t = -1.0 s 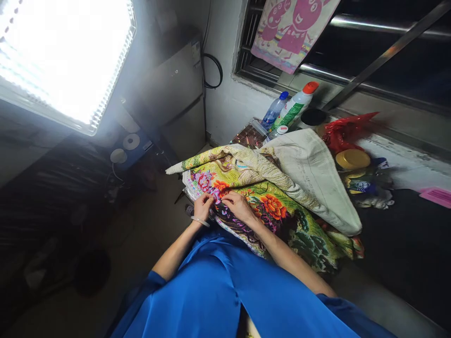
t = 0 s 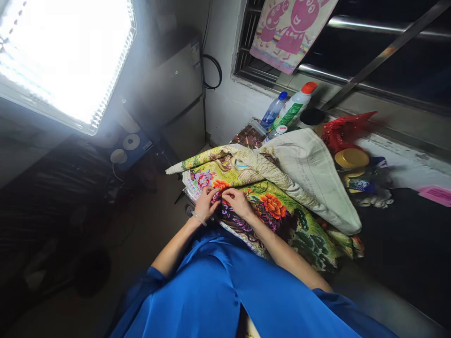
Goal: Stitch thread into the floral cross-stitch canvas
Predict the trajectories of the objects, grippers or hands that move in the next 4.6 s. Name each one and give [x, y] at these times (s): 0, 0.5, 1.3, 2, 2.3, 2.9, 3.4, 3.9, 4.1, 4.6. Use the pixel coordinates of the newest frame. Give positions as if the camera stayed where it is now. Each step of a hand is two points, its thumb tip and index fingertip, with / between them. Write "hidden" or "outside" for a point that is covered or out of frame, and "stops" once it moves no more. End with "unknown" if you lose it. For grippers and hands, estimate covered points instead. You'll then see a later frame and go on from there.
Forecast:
left hand: [218, 200]/[219, 194] [215, 197]/[215, 201] [216, 196]/[216, 200] [215, 196]/[216, 200] [215, 196]/[216, 200] [215, 196]/[215, 199] [215, 196]/[216, 199] [220, 202]/[217, 192] [223, 199]/[220, 194] [198, 185]/[195, 179]
right hand: [223, 194]/[220, 197] [223, 198]/[221, 201] [222, 198]/[219, 203] [222, 198]/[218, 202] [222, 198]/[218, 202] [222, 198]/[218, 202] [221, 198]/[218, 201] [221, 195]/[220, 198] [220, 195]/[220, 197] [228, 191]/[229, 193]

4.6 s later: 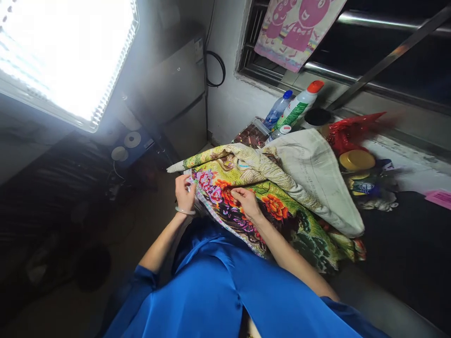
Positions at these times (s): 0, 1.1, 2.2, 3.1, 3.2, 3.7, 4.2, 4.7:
needle with embroidery thread: [230, 192] [227, 192] [227, 192] [219, 195] [219, 195] [221, 188] [219, 192] [220, 195]
left hand: [198, 185]/[196, 179] [219, 194]/[218, 197] [214, 194]/[212, 197] [219, 191]/[218, 199] stops
right hand: [229, 191]/[230, 193] [226, 192]/[228, 194] [227, 192]/[229, 194] [218, 194]/[216, 198] [219, 194]/[216, 198] [220, 191]/[220, 189] [217, 192]/[221, 191] [221, 196]/[220, 198]

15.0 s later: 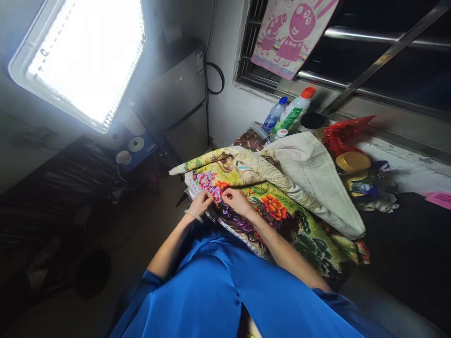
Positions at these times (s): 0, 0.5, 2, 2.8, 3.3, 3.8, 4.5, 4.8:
left hand: [216, 199]/[213, 200] [219, 198]/[219, 195] [212, 188]/[211, 187] [212, 190]/[214, 188] [215, 194]/[214, 196] [206, 195]/[202, 193] [211, 200]/[204, 202] [212, 201]/[206, 206]

